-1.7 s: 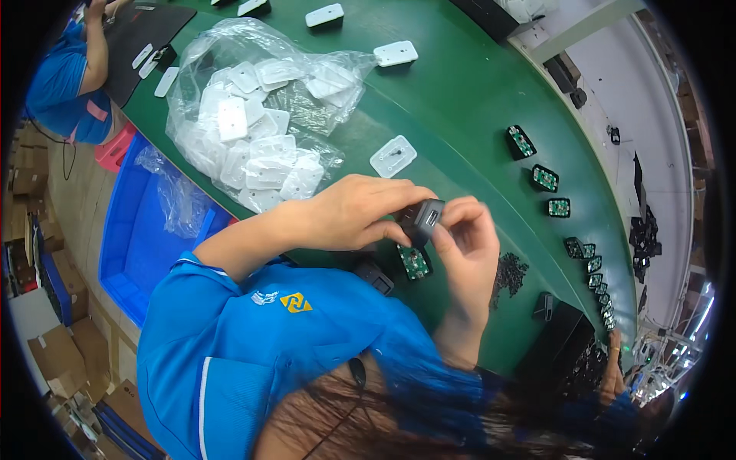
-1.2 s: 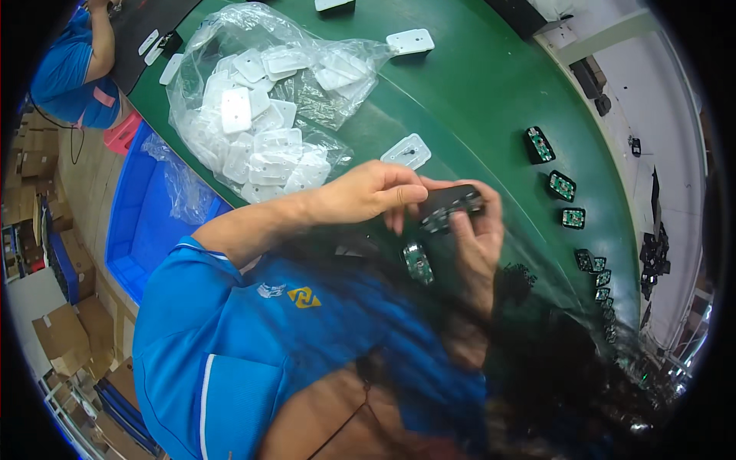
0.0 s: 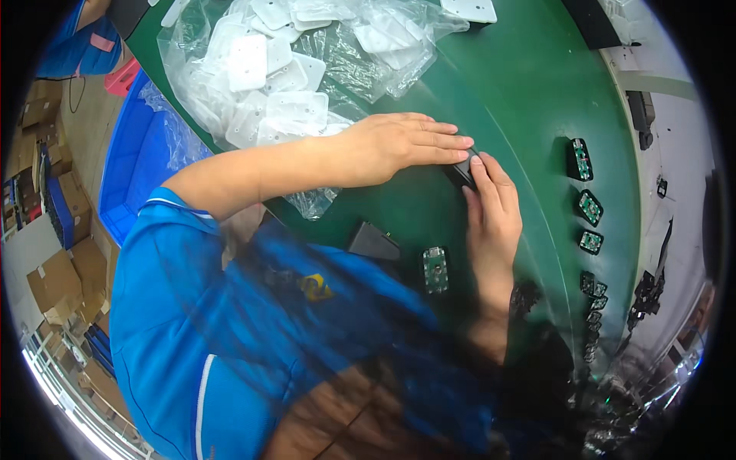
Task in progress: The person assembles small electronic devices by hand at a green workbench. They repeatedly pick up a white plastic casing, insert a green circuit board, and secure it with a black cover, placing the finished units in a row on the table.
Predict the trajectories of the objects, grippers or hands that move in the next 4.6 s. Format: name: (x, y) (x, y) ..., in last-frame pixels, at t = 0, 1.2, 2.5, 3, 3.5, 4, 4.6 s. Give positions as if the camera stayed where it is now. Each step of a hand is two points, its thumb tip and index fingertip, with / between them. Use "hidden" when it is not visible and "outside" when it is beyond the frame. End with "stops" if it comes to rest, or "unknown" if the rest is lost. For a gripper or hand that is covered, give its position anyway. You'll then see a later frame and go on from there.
black housing with circuit board: (466, 168) hidden (549, 104) stops
small black button: hidden hidden hidden (548, 293) (528, 267) (526, 257) (502, 252)
left hand: (412, 154)/(462, 155) (554, 89)/(540, 56) (400, 148)/(449, 130) (505, 258)/(517, 253) (509, 258)/(517, 249) (491, 234)/(512, 220) (483, 244)/(490, 234)
right hand: (473, 189)/(475, 159) (534, 292)/(538, 291) (539, 297)/(542, 301) (542, 285)/(547, 276) (519, 267)/(516, 259) (515, 260)/(522, 257) (493, 253)/(498, 260)

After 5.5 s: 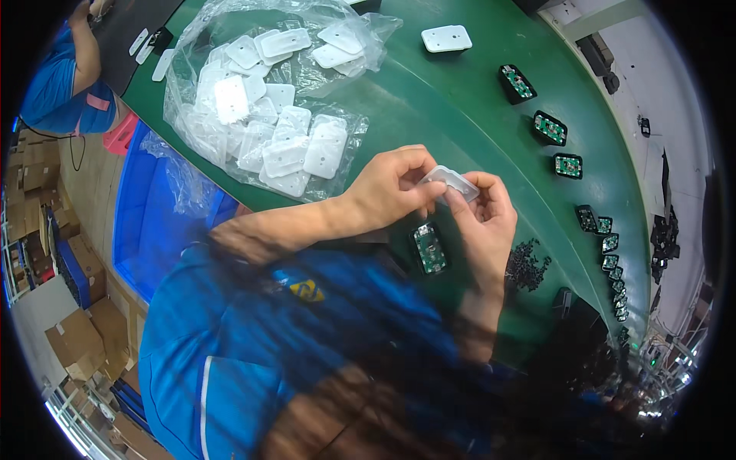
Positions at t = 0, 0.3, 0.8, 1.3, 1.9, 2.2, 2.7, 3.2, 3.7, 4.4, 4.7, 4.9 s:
black housing with circuit board: (516, 84) (516, 84) (513, 80) (461, 110) (442, 246) (466, 228) (446, 217) (485, 210) (492, 199) (453, 149) stops
white plastic cover: (450, 184) (451, 176) (428, 142) (429, 143) (429, 143) (429, 143) (429, 143) (429, 143) (440, 124) (443, 158) hidden hidden
small black button: (445, 175) (445, 174) (428, 135) (429, 136) (432, 136) (432, 136) (432, 136) (432, 136) hidden hidden hidden hidden
left hand: (439, 190)/(438, 189) (426, 161)/(438, 162) (420, 123)/(433, 117) (452, 115)/(463, 99) (436, 231)/(449, 243) (448, 266)/(482, 190) (435, 243)/(454, 188) (454, 192)/(443, 169) (428, 155)/(440, 120) (403, 141)/(452, 131) (405, 148)/(448, 145) (420, 156)/(451, 142)
right hand: (448, 190)/(459, 179) (450, 179)/(463, 171) (510, 88)/(527, 68) (452, 137)/(493, 104) (451, 261)/(466, 243) (471, 229)/(500, 231) (450, 223)/(465, 214) (490, 200)/(496, 176) (488, 215)/(504, 174) (467, 158)/(469, 130) (460, 163)/(461, 138) (460, 167)/(461, 139)

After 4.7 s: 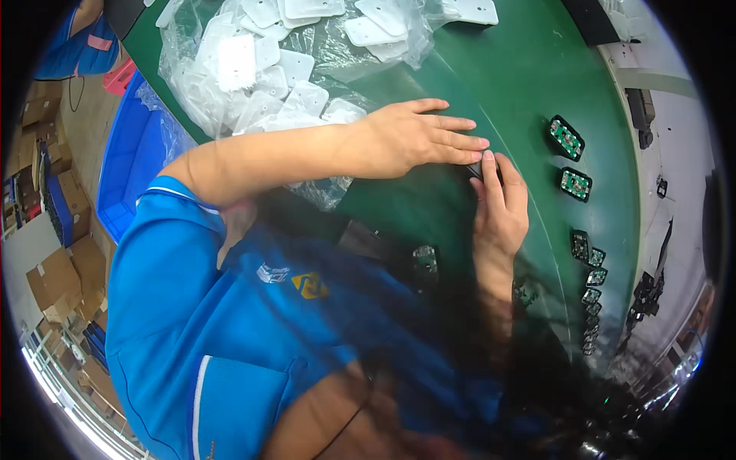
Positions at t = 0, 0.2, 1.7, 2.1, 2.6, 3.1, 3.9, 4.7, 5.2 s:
black housing with circuit board: (476, 168) (477, 170) hidden hidden hidden hidden (520, 93) stops
white plastic cover: hidden hidden hidden hidden hidden (434, 168) (484, 237) (495, 241) (490, 245)
left hand: (425, 148)/(472, 157) (439, 162)/(477, 156) (540, 60)/(523, 33) (340, 97)/(348, 87) (360, 43)/(374, 22) (412, 163)/(432, 142) (472, 228)/(474, 219) (475, 252)/(486, 242) (473, 247)/(477, 242)
right hand: (479, 179)/(488, 155) (477, 182)/(487, 156) (484, 256)/(485, 241) (483, 249)/(487, 240) (492, 252)/(495, 249) (501, 239)/(506, 232) (492, 237)/(502, 238) (493, 243)/(493, 248) (482, 247)/(487, 251)

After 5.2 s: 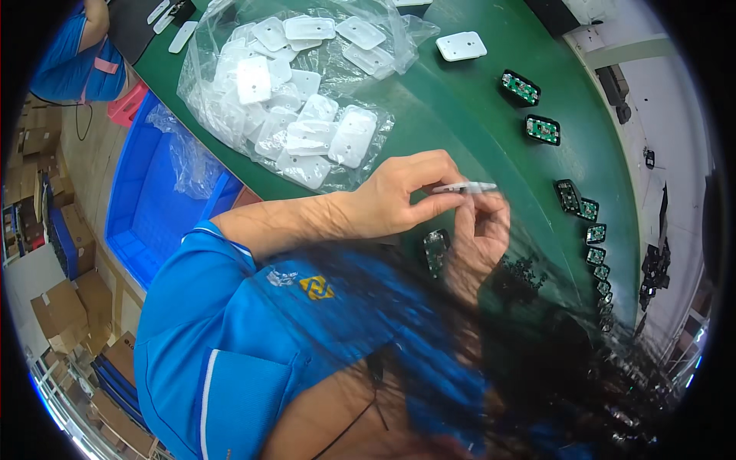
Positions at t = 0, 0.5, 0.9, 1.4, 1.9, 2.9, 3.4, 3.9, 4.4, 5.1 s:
black housing with circuit board: (520, 89) (520, 89) (520, 89) (520, 89) (520, 89) (520, 89) (519, 77) (475, 208) (452, 281) (478, 260)
white plastic cover: (465, 187) (459, 195) (460, 200) (473, 187) (476, 190) (465, 180) (443, 171) (444, 183) stops
small black button: hidden hidden hidden hidden (469, 192) (459, 171) (442, 164) stops
left hand: (450, 194)/(453, 189) (454, 195)/(452, 193) (451, 192)/(453, 195) (459, 189)/(458, 185) (459, 196)/(462, 193) (448, 159)/(451, 157) (436, 147)/(451, 138) (470, 175)/(483, 208) (458, 235)/(452, 272) (462, 289)/(491, 209)
right hand: (460, 194)/(466, 199) (456, 200)/(463, 194) (452, 205)/(463, 203) (462, 202)/(474, 196) (460, 207)/(471, 199) (461, 185)/(470, 174) (514, 85)/(537, 63) (487, 237)/(507, 188) (459, 286)/(467, 276) (487, 253)/(512, 255)

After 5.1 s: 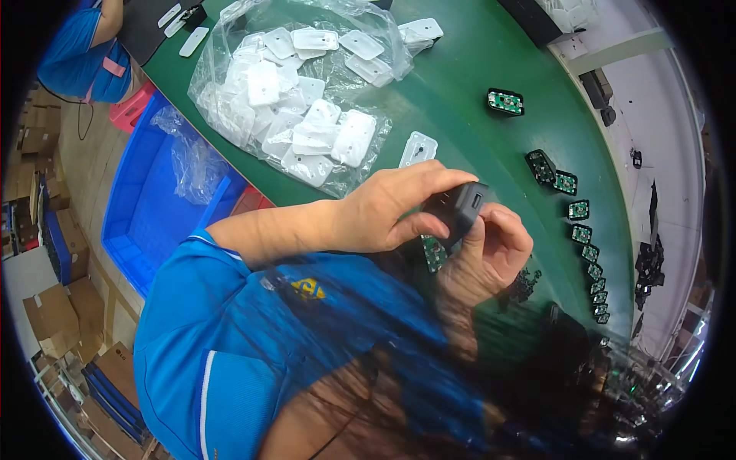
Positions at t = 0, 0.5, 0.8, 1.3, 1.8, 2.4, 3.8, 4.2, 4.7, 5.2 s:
black housing with circuit board: (457, 212) (444, 196) (451, 198) (475, 200) (481, 186) (430, 148) hidden hidden hidden hidden
white plastic cover: (417, 152) (417, 152) (417, 152) (417, 152) (444, 152) hidden hidden hidden hidden hidden
small black button: (421, 146) (421, 146) (421, 146) (421, 146) (447, 155) hidden hidden hidden hidden hidden
left hand: (445, 246)/(468, 176) (435, 200)/(449, 167) (438, 225)/(459, 173) (444, 189)/(439, 181) (421, 163)/(443, 140) (409, 162)/(443, 147) (438, 40)/(420, 30) (441, 44)/(423, 37) (356, 96)/(360, 87) (347, 56)/(352, 39)
right hand: (467, 217)/(491, 216) (448, 206)/(460, 196) (454, 207)/(463, 193) (482, 233)/(461, 170) (490, 212)/(499, 180) (452, 180)/(448, 149) (546, 260)/(553, 255) (500, 257)/(507, 254) (512, 256)/(515, 255) (518, 257)/(522, 249)

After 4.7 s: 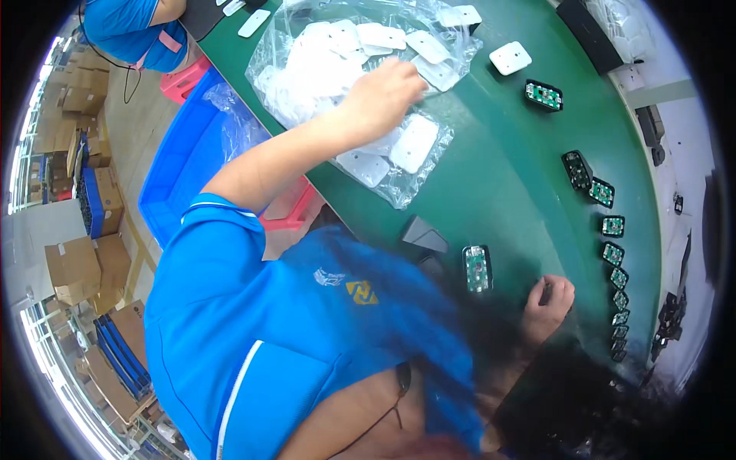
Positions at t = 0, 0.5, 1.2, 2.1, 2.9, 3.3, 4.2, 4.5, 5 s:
black housing with circuit board: (543, 95) (543, 95) (543, 95) (543, 95) (543, 95) (543, 95) (543, 95) (542, 83) (533, 226)
white plastic cover: (428, 46) (421, 53) (543, 257) (538, 247) (549, 251) (568, 268) (524, 175) (520, 169) (520, 169)
small black button: hidden hidden hidden (535, 240) (520, 243) (516, 214) (507, 167) (500, 176) hidden
left hand: (416, 98)/(420, 89) (410, 56)/(416, 40) (521, 257)/(539, 246) (523, 242)/(532, 210) (505, 242)/(515, 233) (509, 241)/(518, 239) (507, 154)/(508, 151) (507, 161)/(515, 151) (535, 192)/(541, 220)
right hand: (543, 281)/(546, 280) (548, 283)/(553, 276) (553, 257)/(566, 252) (532, 251)/(540, 246) (520, 256)/(528, 258) (511, 247)/(522, 256) (557, 142)/(578, 121) (536, 97)/(555, 62) (537, 253)/(557, 213)

